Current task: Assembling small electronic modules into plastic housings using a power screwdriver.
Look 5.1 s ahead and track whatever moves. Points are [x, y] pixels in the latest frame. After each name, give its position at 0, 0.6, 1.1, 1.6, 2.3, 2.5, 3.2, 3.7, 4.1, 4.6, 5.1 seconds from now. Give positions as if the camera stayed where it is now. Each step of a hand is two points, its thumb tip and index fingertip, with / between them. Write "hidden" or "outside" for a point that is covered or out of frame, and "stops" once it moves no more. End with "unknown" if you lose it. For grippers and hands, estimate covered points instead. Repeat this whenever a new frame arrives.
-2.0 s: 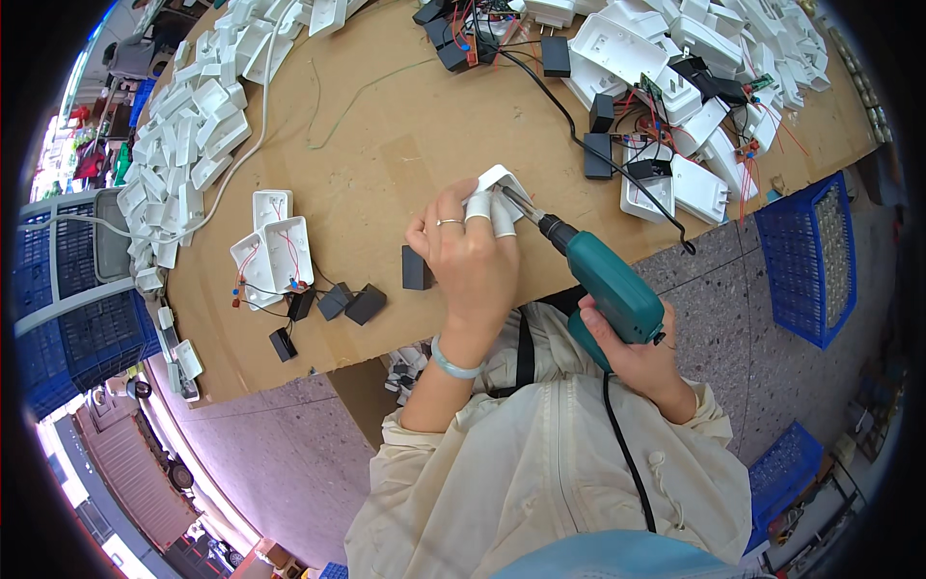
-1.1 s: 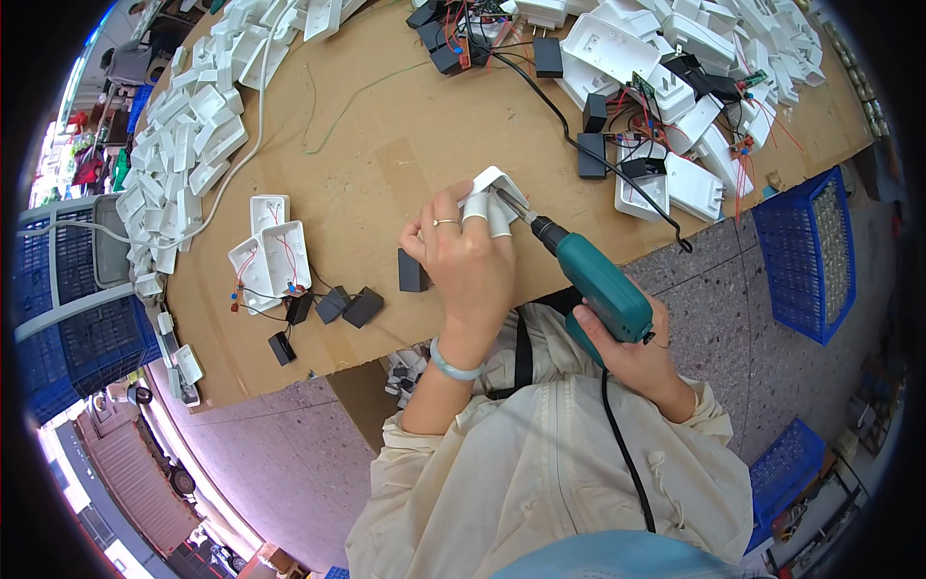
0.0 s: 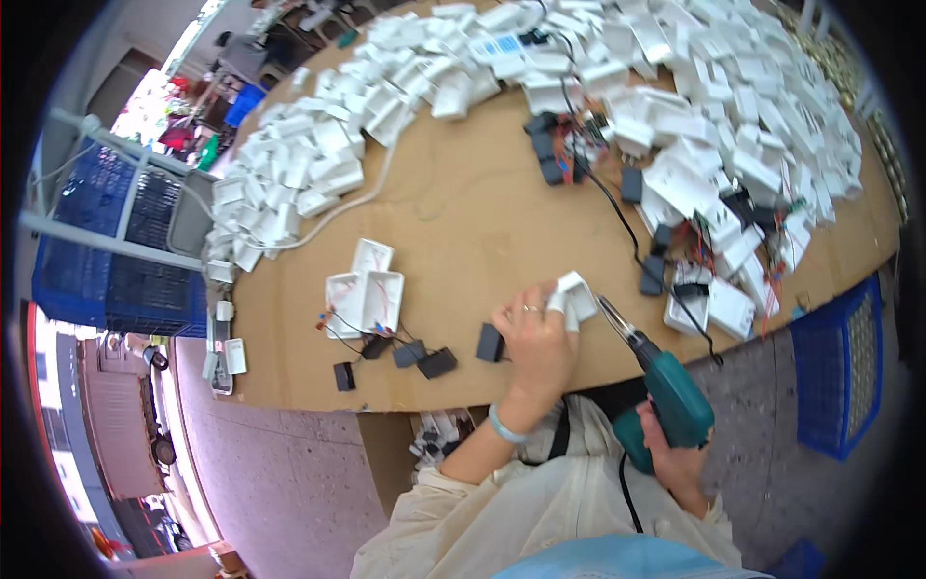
teal corded soldering gun: [674, 394] [662, 392] [647, 379] [645, 375] [641, 379] [642, 380] [650, 386] [676, 399] [676, 400] [642, 374] [645, 375]
right hand: [641, 417]/[649, 402] [631, 415]/[640, 400] [622, 402]/[630, 387] [621, 400]/[630, 386] [619, 401]/[630, 384] [620, 401]/[629, 382] [624, 409]/[635, 391] [642, 421]/[652, 393] [640, 421]/[650, 397] [619, 401]/[628, 379] [620, 400]/[628, 380]

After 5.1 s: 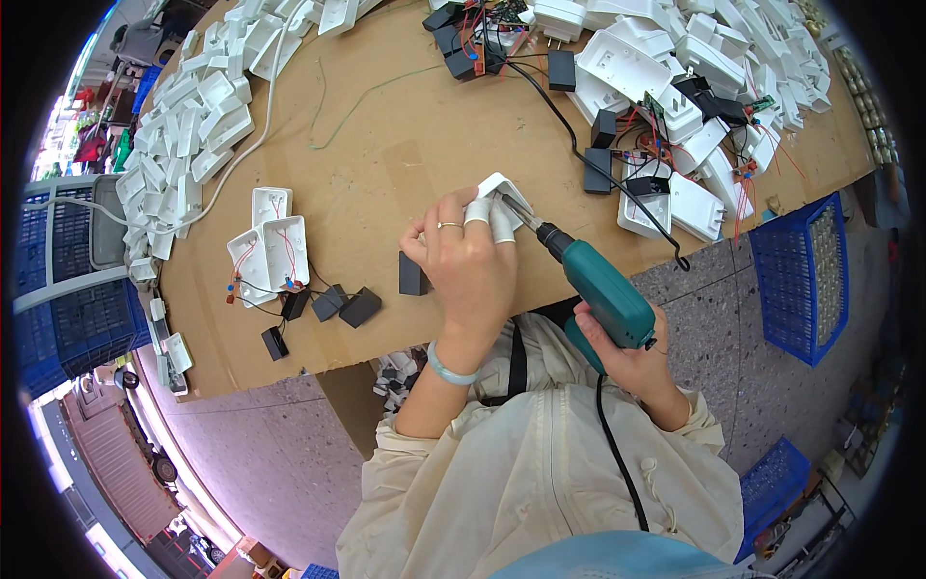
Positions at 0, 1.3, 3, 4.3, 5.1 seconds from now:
teal corded soldering gun: [603, 289] [633, 304] [682, 305] [641, 315] [637, 340]
open white plastic housing: [499, 201] [497, 203] [472, 204] [474, 225] [464, 200]
black module with wires: [414, 274] [414, 274] [414, 274] [364, 263] [372, 254]
left hand: [488, 219]/[486, 195] [484, 217]/[482, 196] [488, 236]/[477, 219] [444, 249]/[452, 235] [468, 238]/[463, 225]
right hand: [578, 321]/[585, 297] [600, 330]/[606, 310] [639, 327]/[647, 298] [611, 343]/[620, 329] [597, 363]/[603, 342]

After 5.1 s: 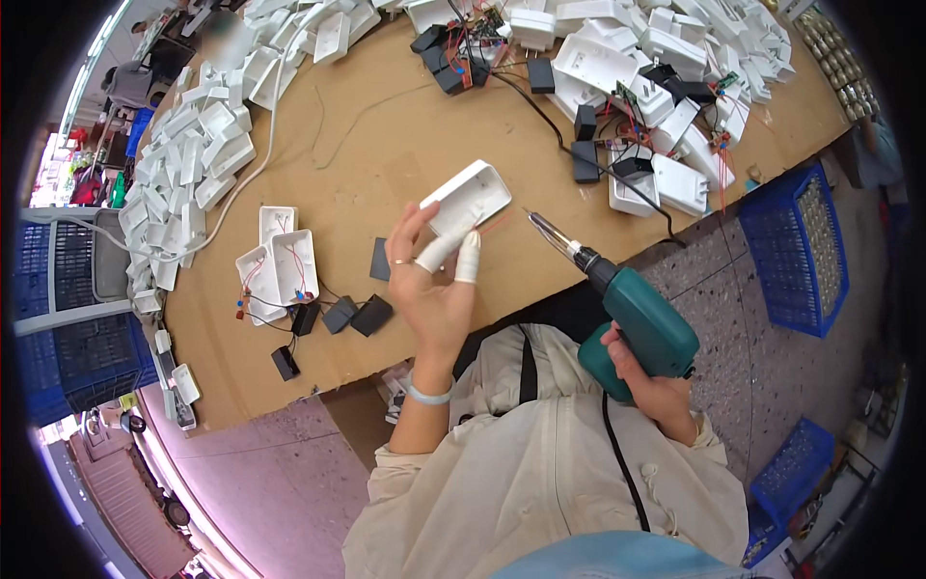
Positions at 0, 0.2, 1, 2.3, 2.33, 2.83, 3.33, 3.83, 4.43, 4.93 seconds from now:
teal corded soldering gun: [645, 318] [641, 308] [610, 276] [595, 264] [595, 264] [594, 266] [594, 266] [604, 269] [635, 283] [654, 287]
open white plastic housing: [466, 201] [471, 200] [475, 194] [482, 195] [482, 195] [483, 194] [483, 195] [483, 193] [482, 194] [475, 200]
left hand: [473, 237]/[467, 224] [473, 221]/[469, 210] [474, 210]/[467, 201] [476, 211]/[470, 196] [476, 211]/[470, 196] [481, 211]/[469, 204] [480, 210]/[469, 204] [480, 209]/[470, 201] [480, 211]/[468, 198] [487, 229]/[485, 213]
right hand: [610, 347]/[612, 326] [604, 338]/[608, 310] [583, 308]/[589, 291] [572, 297]/[579, 282] [572, 296]/[579, 282] [569, 298]/[577, 284] [571, 301]/[576, 283] [577, 302]/[582, 282] [602, 318]/[603, 284] [617, 319]/[619, 285]

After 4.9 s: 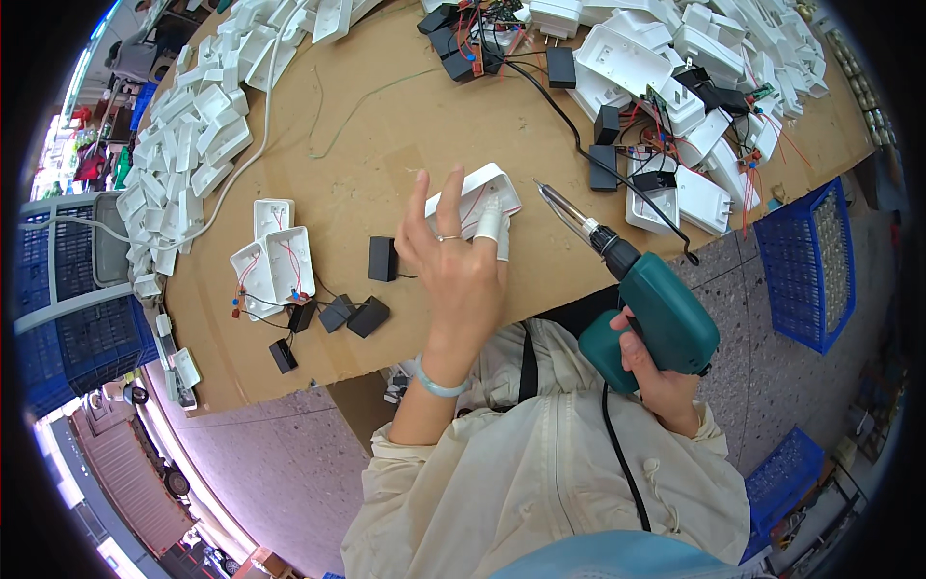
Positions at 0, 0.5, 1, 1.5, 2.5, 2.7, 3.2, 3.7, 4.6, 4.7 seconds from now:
teal corded soldering gun: [663, 308] [652, 322] [594, 308] [595, 299] stops
left hand: [491, 230]/[489, 215] [482, 228]/[469, 218] [485, 224]/[470, 196] stops
right hand: [621, 338]/[626, 302] [610, 350]/[613, 327] [571, 336]/[583, 308] [568, 330]/[577, 311] [569, 332]/[576, 312] [568, 330]/[575, 309] [568, 332]/[577, 317] stops

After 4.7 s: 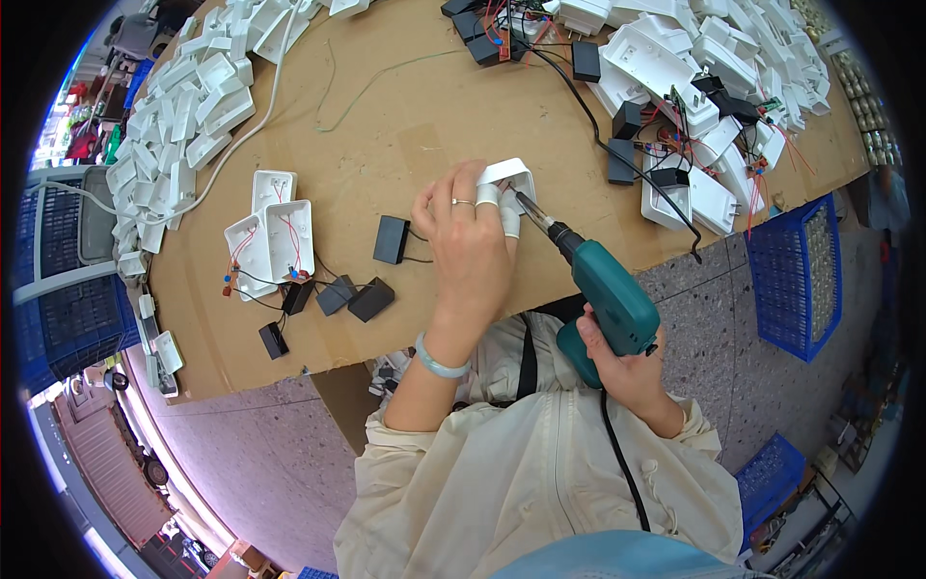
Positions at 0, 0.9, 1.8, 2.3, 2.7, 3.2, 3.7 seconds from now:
teal corded soldering gun: [612, 292] [667, 309] [679, 278] [715, 285] [696, 252] [712, 282] [714, 277]
open white plastic housing: [503, 188] [502, 186] hidden hidden [318, 204] stops
black module with wires: [391, 239] [391, 239] [311, 257] stops
open white plastic housing: hidden hidden hidden outside [481, 131] [516, 130] [516, 130]
black module with wires: hidden hidden hidden hidden hidden [481, 52] [325, 68]
white plastic plug housing: [350, 6] [350, 6] [350, 6] outside [420, 11] stops
left hand: [497, 209]/[490, 182] [493, 204]/[483, 183] [366, 155]/[345, 153] [386, 35]/[381, 29] [450, 189]/[460, 161] [497, 78]/[483, 19] [360, 76]/[352, 52]
right hand: [580, 324]/[587, 308] [625, 337]/[631, 302] [645, 302]/[652, 274] [678, 299]/[684, 273] [663, 275]/[667, 253] [677, 300]/[684, 272] [677, 298]/[683, 271]

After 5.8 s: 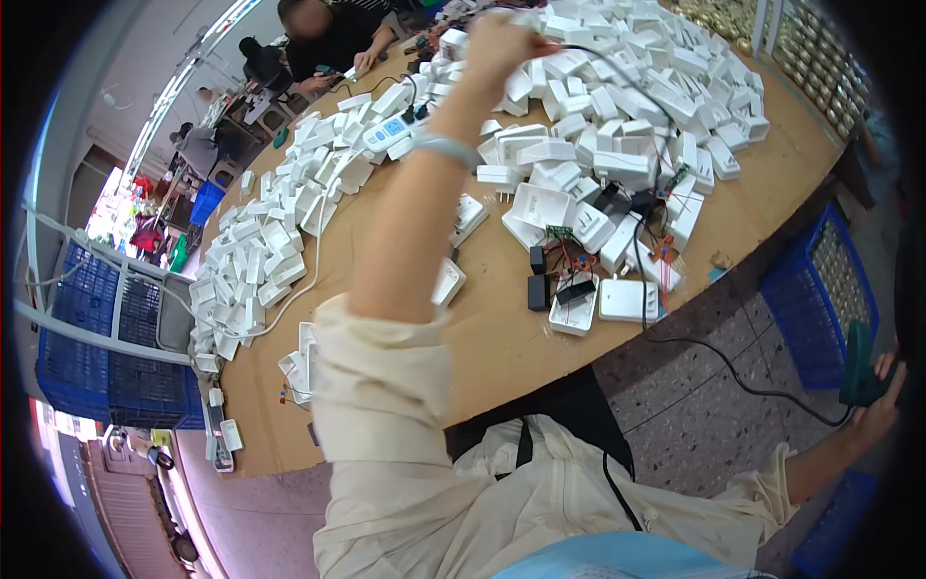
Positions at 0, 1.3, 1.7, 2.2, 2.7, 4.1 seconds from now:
teal corded soldering gun: [859, 365] [794, 321] [709, 333] [603, 386] [605, 393] [564, 397]
open white plastic housing: [447, 282] [447, 282] [470, 311] [459, 308] [459, 292] [480, 318]
black module with wires: hidden [394, 348] [412, 359] [400, 381] [432, 378] [425, 394]
left hand: [541, 24]/[546, 37] [406, 258]/[419, 249] [477, 344]/[481, 320] [447, 331]/[456, 315] [467, 299]/[472, 294] [482, 334]/[475, 320]

